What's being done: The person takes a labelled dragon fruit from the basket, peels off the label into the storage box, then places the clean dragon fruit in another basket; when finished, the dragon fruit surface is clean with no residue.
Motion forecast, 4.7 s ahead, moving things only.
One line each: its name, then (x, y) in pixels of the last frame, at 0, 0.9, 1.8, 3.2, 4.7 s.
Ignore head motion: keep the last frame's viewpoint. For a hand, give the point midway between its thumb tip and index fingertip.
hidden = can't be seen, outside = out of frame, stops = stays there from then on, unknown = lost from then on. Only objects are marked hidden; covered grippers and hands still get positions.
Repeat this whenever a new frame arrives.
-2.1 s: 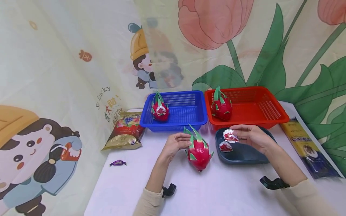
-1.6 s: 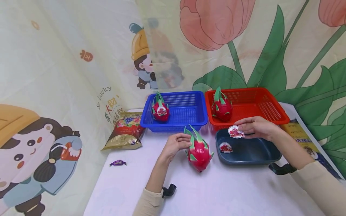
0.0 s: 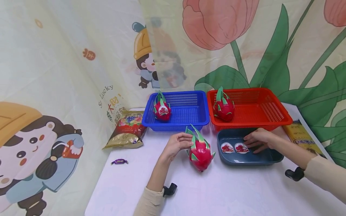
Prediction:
red dragon fruit: (201, 154) (200, 156) (200, 156) (203, 153) (243, 105)
left hand: (192, 140) (192, 141) (192, 141) (190, 137) (212, 125)
right hand: (245, 140) (246, 138) (214, 131) (201, 136) (247, 91)

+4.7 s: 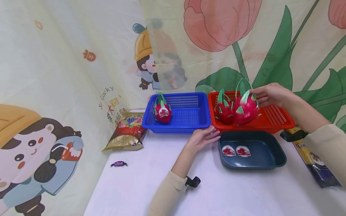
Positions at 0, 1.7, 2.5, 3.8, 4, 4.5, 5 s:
red dragon fruit: (245, 109) (244, 110) (251, 117) stops
left hand: (213, 127) (215, 125) (205, 129) (153, 126) stops
right hand: (249, 93) (250, 95) (237, 81) (171, 92) (168, 94) (167, 99) (166, 107)

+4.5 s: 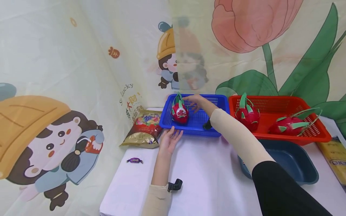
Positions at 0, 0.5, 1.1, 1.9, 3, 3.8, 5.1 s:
red dragon fruit: (180, 113) (180, 113) (180, 113) (182, 105) (200, 111) (212, 140) (210, 164)
round red and white label: (181, 113) (181, 113) (181, 113) (184, 105) (204, 111) (218, 142) (214, 166)
right hand: (185, 99) (184, 107) (189, 107) (189, 103) (209, 107) (224, 134) (220, 158)

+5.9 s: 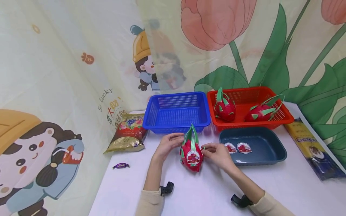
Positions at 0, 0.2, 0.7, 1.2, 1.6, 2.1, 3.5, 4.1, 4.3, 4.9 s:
round red and white label: (193, 158) (193, 159) (194, 157) (194, 158) (194, 157) (194, 157) (212, 142) (242, 138) (247, 139) (255, 141)
right hand: (202, 149) (204, 145) (199, 149) (198, 151) (196, 152) (196, 152) (216, 137) (244, 133) (250, 133) (257, 136)

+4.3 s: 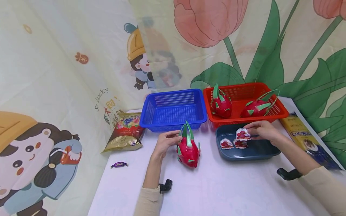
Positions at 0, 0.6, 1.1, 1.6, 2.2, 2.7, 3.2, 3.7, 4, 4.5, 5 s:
red dragon fruit: (189, 151) (189, 151) (189, 152) (189, 152) (189, 152) (189, 153) (189, 153) (190, 153) (197, 149) (210, 131) (221, 114)
round red and white label: (243, 134) (250, 137) stops
left hand: (180, 135) (180, 135) (180, 135) (180, 135) (180, 136) (181, 136) (182, 136) (180, 134) (181, 132) (195, 130) (204, 127)
right hand: (245, 129) (253, 132) (252, 133) (255, 132) (226, 125) (197, 129) (189, 131) (192, 131) (199, 126) (217, 108) (231, 93)

